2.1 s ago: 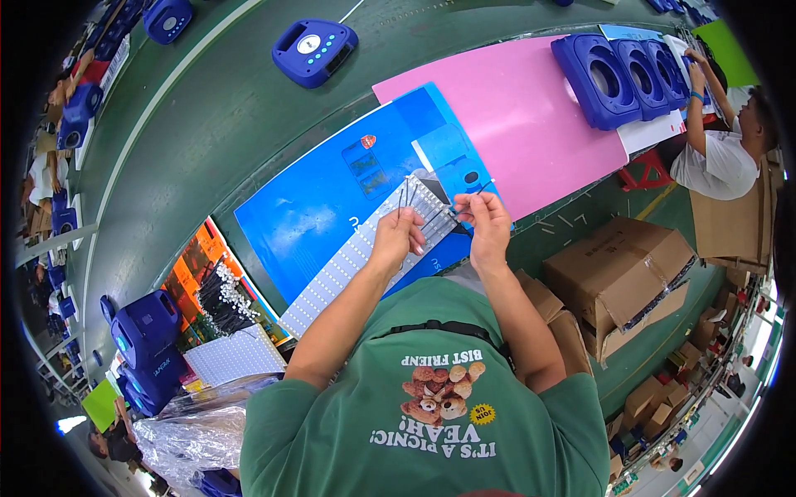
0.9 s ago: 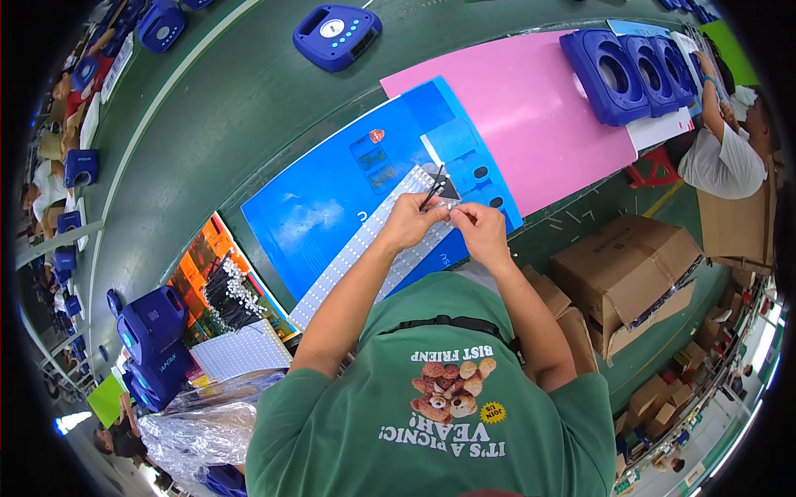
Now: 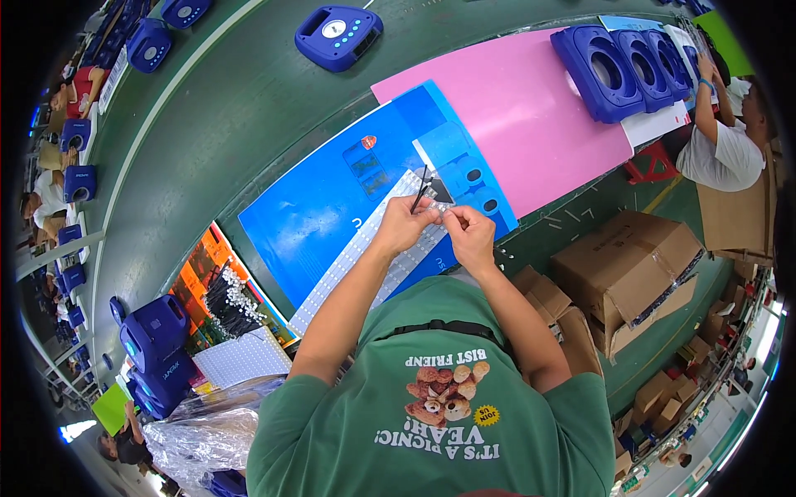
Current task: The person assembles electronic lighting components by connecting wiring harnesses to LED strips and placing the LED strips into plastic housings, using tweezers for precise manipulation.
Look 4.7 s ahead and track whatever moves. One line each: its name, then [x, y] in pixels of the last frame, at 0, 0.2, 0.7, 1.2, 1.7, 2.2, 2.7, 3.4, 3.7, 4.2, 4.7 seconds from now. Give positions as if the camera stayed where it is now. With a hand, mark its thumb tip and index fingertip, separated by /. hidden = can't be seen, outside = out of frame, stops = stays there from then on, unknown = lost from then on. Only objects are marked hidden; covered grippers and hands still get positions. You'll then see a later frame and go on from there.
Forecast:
bunch of black wires with white connectors: [420, 193] [421, 193] [421, 193] [414, 188] [406, 194] [411, 206] [420, 203] [423, 194] [416, 195] [419, 199] [420, 202]
left hand: [436, 212]/[436, 209] [436, 211]/[436, 209] [435, 214]/[439, 212] [426, 204]/[423, 195] [427, 205]/[430, 206] [413, 196]/[433, 216] [427, 209]/[442, 219] [428, 204]/[429, 210] [428, 204]/[431, 206] stops
right hand: [448, 212]/[446, 214] [448, 212]/[447, 215] [446, 212]/[442, 216] [455, 202]/[456, 202] [430, 197]/[434, 187] [439, 184]/[432, 187] [459, 175]/[454, 165] [456, 208]/[452, 199] [441, 207]/[441, 202] [442, 210]/[444, 204] [441, 205]/[436, 209]

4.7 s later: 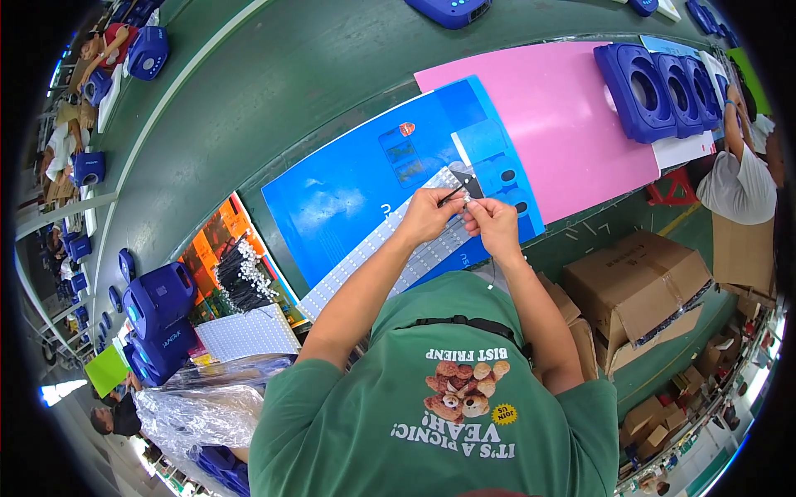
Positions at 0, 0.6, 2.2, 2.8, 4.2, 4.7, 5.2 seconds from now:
bunch of black wires with white connectors: [450, 195] [452, 196] [426, 183] [404, 164] [439, 189] stops
left hand: [462, 201]/[463, 198] [464, 203]/[465, 202] [441, 170]/[447, 169] [415, 151]/[446, 167] [457, 205]/[454, 196] [462, 210]/[460, 205] [462, 205]/[461, 205]
right hand: [471, 201]/[465, 204] [473, 203]/[470, 207] [488, 209]/[486, 213] [444, 226]/[437, 227] [489, 182]/[480, 187] [475, 214]/[469, 213] [472, 209]/[468, 211]

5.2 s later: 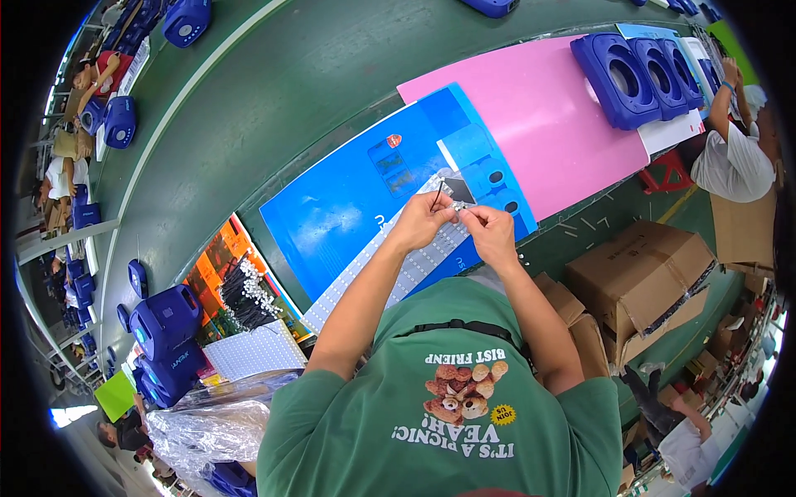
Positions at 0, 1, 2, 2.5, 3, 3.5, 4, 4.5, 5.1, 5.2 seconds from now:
bunch of black wires with white connectors: [437, 196] [433, 194] [429, 195] [438, 201] [423, 198] [421, 199] [424, 198] [426, 200] [435, 205] [434, 205]

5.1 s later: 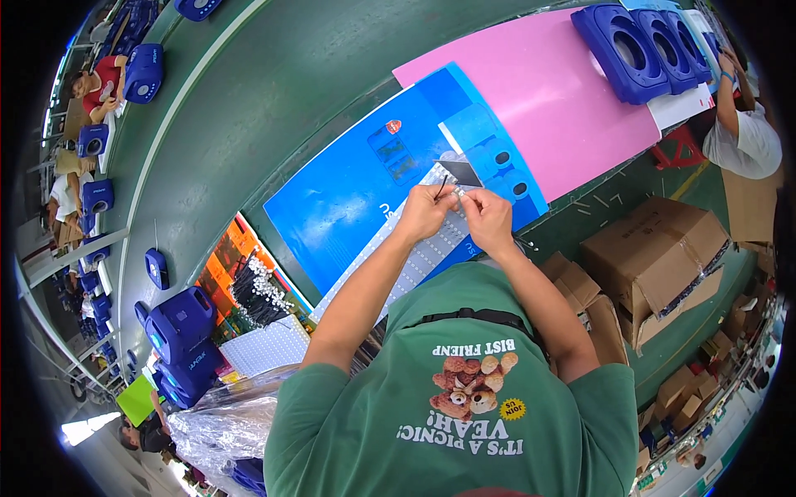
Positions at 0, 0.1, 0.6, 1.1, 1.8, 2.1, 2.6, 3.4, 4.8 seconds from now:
bunch of black wires with white connectors: [440, 190] [439, 190] [438, 189] [426, 171] [450, 194] [469, 196] [474, 192] hidden hidden
left hand: [453, 197]/[457, 195] [454, 198]/[458, 197] [453, 195]/[458, 195] [441, 182]/[439, 174] [460, 216]/[462, 202] [453, 194]/[457, 182] [460, 192]/[464, 185] [459, 189]/[462, 182] [433, 181]/[438, 178]
right hand: [465, 196]/[464, 199] [465, 197]/[463, 200] [462, 194]/[460, 199] [473, 191]/[476, 189] [452, 186]/[446, 181] [472, 192]/[463, 196] [471, 190]/[468, 194] [468, 189]/[466, 193] [443, 183]/[444, 187]

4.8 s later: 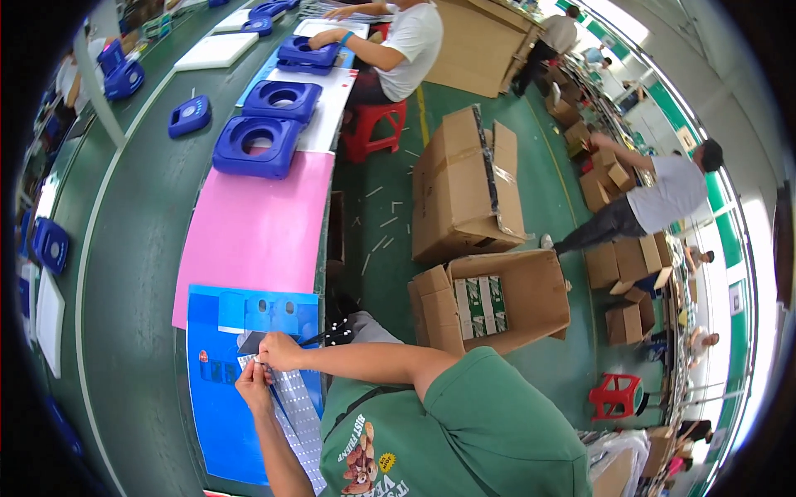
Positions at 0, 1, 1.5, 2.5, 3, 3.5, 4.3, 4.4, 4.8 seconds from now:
sheet of white LED strips: [296, 422] [294, 427] [294, 428] [294, 428] [294, 428] [294, 428] [289, 436] [288, 442] [273, 461]
blue plastic speaker housing: [256, 145] [256, 145] [256, 145] [256, 145] [270, 114] stops
left hand: [257, 361]/[259, 356] [281, 423]/[274, 420] outside [353, 484]/[348, 483] [367, 422]/[362, 424] [363, 399]/[353, 407] [318, 429]/[286, 436] [313, 429]/[282, 440] [289, 435]/[268, 452]
right hand: [261, 356]/[266, 356] [302, 332]/[300, 323] [344, 404]/[334, 400] [245, 222]/[225, 206] [273, 147]/[255, 143] [282, 202]/[263, 185] [319, 393]/[305, 368] [305, 397]/[292, 371] [287, 412]/[268, 382]

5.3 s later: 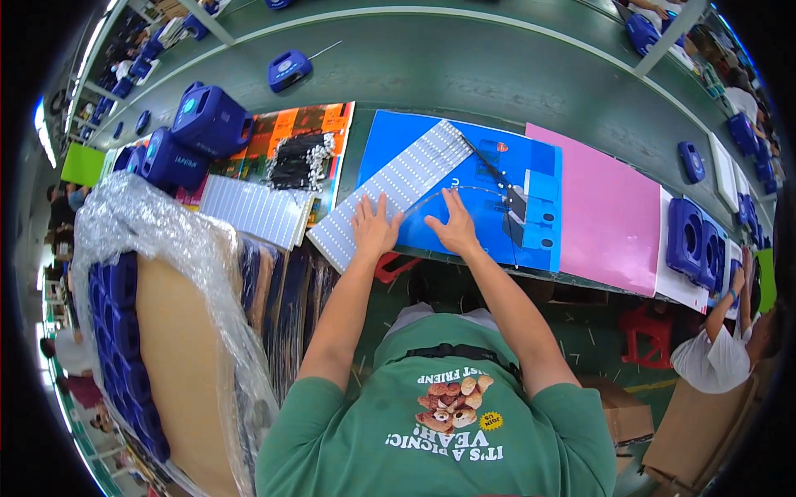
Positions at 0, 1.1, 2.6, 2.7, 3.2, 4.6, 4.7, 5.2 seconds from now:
blue plastic speaker housing: hidden hidden [119, 329] [119, 329] [119, 329] [140, 335] [140, 336] [145, 340]
clear plastic pallet wrap: [174, 230] [174, 230] [174, 230] [174, 230] [108, 208] [84, 252] stops
left hand: [398, 217]/[380, 194] [403, 307]/[380, 287] [191, 426]/[181, 429] [185, 424]/[173, 427] [121, 351]/[115, 350] [142, 315]/[134, 315] [138, 309]/[126, 308] [149, 288]/[143, 290]
right hand: [430, 218]/[449, 191] [468, 280]/[478, 250] [169, 286]/[161, 261] [144, 283]/[137, 262] [111, 211]/[105, 200] [134, 250]/[134, 223] [137, 252]/[134, 223] [156, 245]/[137, 215]

